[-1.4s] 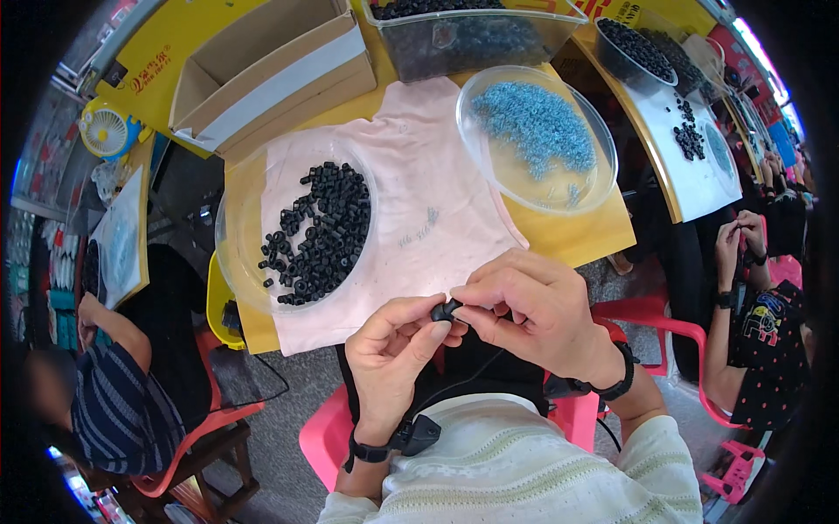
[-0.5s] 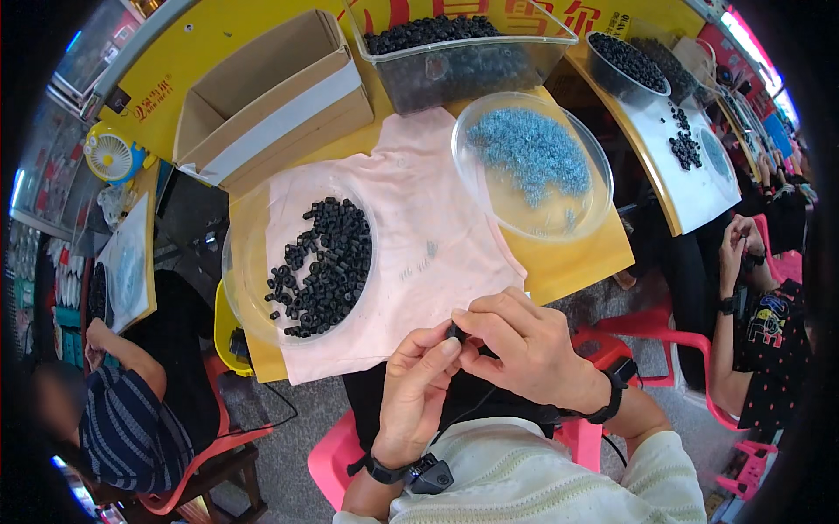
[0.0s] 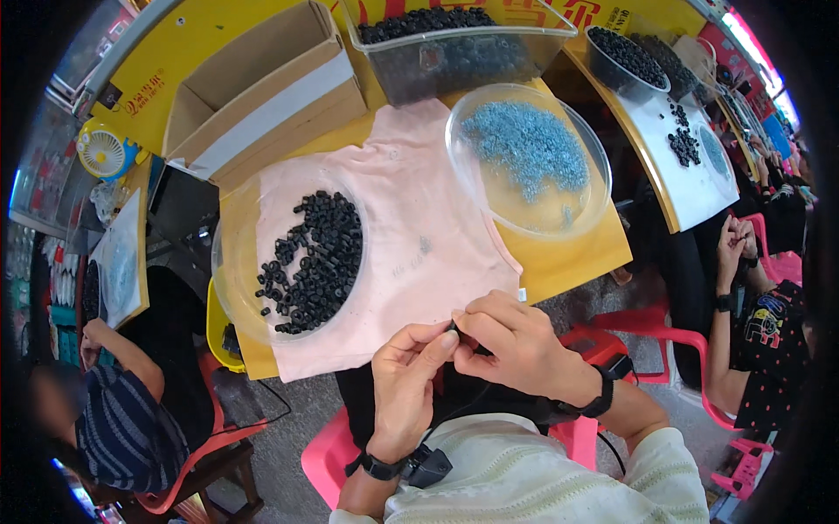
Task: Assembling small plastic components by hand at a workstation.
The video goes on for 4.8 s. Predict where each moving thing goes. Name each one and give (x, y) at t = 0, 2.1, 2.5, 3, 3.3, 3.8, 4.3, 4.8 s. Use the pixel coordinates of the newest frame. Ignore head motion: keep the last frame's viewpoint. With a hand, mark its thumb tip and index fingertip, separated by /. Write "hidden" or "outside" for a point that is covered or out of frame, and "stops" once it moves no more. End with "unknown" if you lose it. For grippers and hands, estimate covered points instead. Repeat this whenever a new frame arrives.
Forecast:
black plastic cap: (454, 327) hidden (455, 339) (458, 346) (455, 333) hidden hidden hidden
left hand: (446, 337)/(450, 324) (447, 325)/(451, 312) (439, 328)/(449, 320) (451, 345)/(466, 340) (433, 336)/(454, 326) (258, 302)/(264, 292) (306, 269)/(301, 256) (315, 275)/(304, 266)
right hand: (464, 343)/(461, 320) (459, 334)/(464, 318) (460, 353)/(446, 307) (463, 358)/(465, 335) (456, 340)/(458, 314) (466, 21)/(471, 7) (442, 214)/(446, 204) (441, 274)/(436, 267)

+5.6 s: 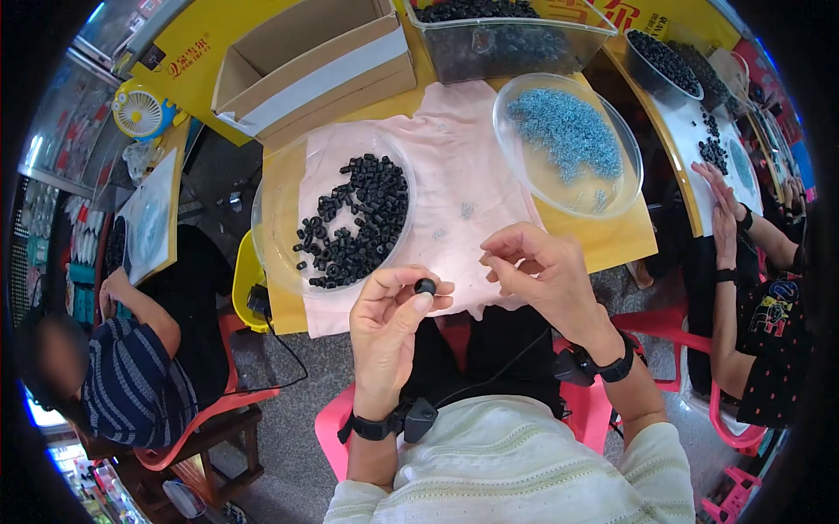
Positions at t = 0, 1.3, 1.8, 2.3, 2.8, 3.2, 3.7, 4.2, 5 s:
black plastic cap: (425, 287) (451, 290) (431, 312) (431, 309) (424, 314) (438, 314) (446, 309) (456, 304) (466, 307)
small black plastic plug: hidden hidden hidden hidden (483, 252) (484, 257) (486, 265) (472, 292) (472, 297)
left hand: (424, 297)/(420, 275) (450, 302)/(442, 280) (425, 317)/(424, 299) (427, 314)/(424, 298) (421, 323)/(416, 300) (435, 323)/(431, 299) (440, 316)/(443, 295) (453, 314)/(454, 292) (461, 318)/(463, 300)
right hand: (495, 263)/(489, 250) (466, 304)/(461, 283) (386, 226)/(387, 220) (359, 220)/(363, 213) (494, 259)/(495, 248) (497, 259)/(491, 247) (493, 273)/(490, 259) (485, 291)/(480, 285) (484, 307)/(483, 292)

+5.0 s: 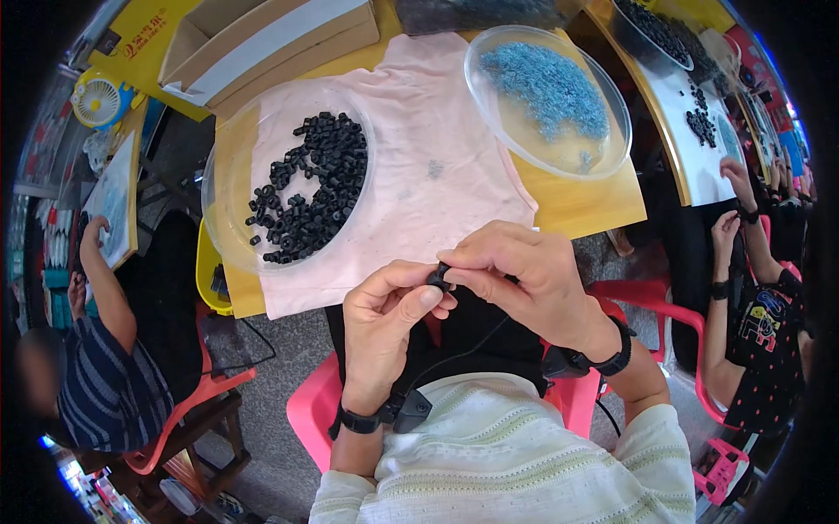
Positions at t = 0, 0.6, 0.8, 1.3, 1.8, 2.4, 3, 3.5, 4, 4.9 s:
black plastic cap: (437, 280) (449, 279) (450, 278) (445, 266) (441, 255) (455, 237) hidden hidden (455, 237) (425, 221)
left hand: (431, 293)/(433, 272) (433, 287)/(438, 269) (438, 283)/(447, 267) (441, 290)/(451, 279) (428, 266)/(429, 247) (454, 250)/(458, 223) (454, 254)/(450, 238) (459, 262)/(461, 244) (454, 250)/(449, 229) (420, 235)/(417, 220)
right hand: (458, 280)/(456, 263) (463, 288)/(464, 266) (459, 287)/(474, 273) (461, 297)/(479, 288) (452, 272)/(460, 245) (470, 259)/(480, 248) (429, 200)/(452, 210) (438, 205)/(463, 222) (473, 218)/(486, 232) (444, 239)/(448, 226)

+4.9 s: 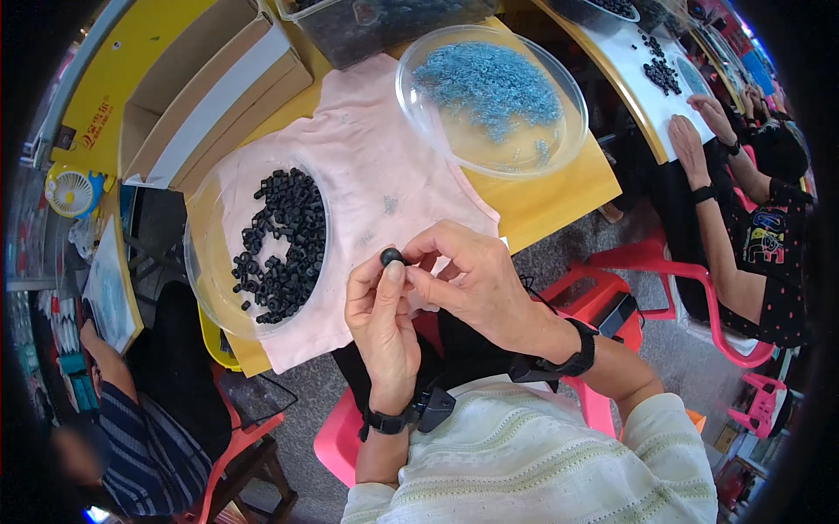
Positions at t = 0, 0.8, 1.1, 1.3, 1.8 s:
black plastic cap: (391, 258) (411, 266) stops
left hand: (390, 272)/(385, 257) (408, 272)/(411, 263) (412, 272)/(418, 258) (413, 272)/(404, 248) (407, 275)/(409, 254)
right hand: (411, 273)/(413, 258) (435, 275)/(427, 255) (439, 270)/(429, 255) (440, 266)/(435, 254) (443, 265)/(435, 245)

